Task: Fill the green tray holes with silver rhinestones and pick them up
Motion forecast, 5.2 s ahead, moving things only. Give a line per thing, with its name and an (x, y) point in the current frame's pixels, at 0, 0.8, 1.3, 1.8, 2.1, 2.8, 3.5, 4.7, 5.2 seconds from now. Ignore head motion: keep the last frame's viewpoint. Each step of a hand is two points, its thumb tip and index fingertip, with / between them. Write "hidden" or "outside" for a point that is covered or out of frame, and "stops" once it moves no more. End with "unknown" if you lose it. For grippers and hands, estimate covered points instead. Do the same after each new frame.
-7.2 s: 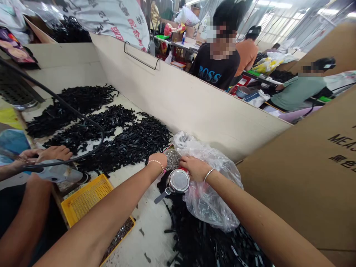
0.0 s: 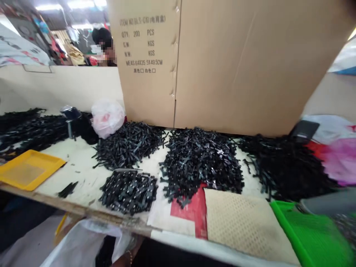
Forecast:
small black plastic strip assembly: hidden hidden hidden hidden (252, 159) (247, 158) outside hidden (220, 224)

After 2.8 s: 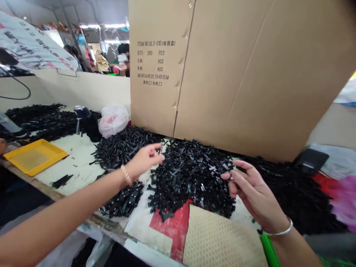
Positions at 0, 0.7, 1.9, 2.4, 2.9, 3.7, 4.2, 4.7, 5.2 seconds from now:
small black plastic strip assembly: (231, 177) outside hidden (194, 242) outside outside (250, 254) (236, 247) (240, 250)
left hand: (164, 156)/(162, 149) outside unknown
right hand: (234, 174)/(231, 164) outside (202, 196)/(203, 194) (216, 193)/(215, 188) outside outside outside outside outside

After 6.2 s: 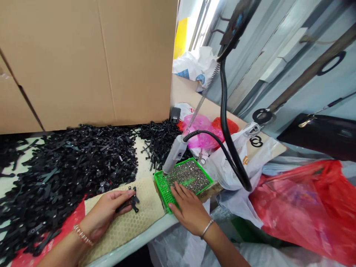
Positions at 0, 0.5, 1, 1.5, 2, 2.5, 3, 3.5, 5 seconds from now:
right hand: (172, 202)/(174, 186) (173, 201)/(174, 186) (168, 195)/(168, 180) (165, 192)/(166, 179) (179, 196)/(180, 182) (173, 183)/(176, 171) (189, 174)/(192, 164) (192, 180)/(195, 172) (186, 190)/(182, 191)

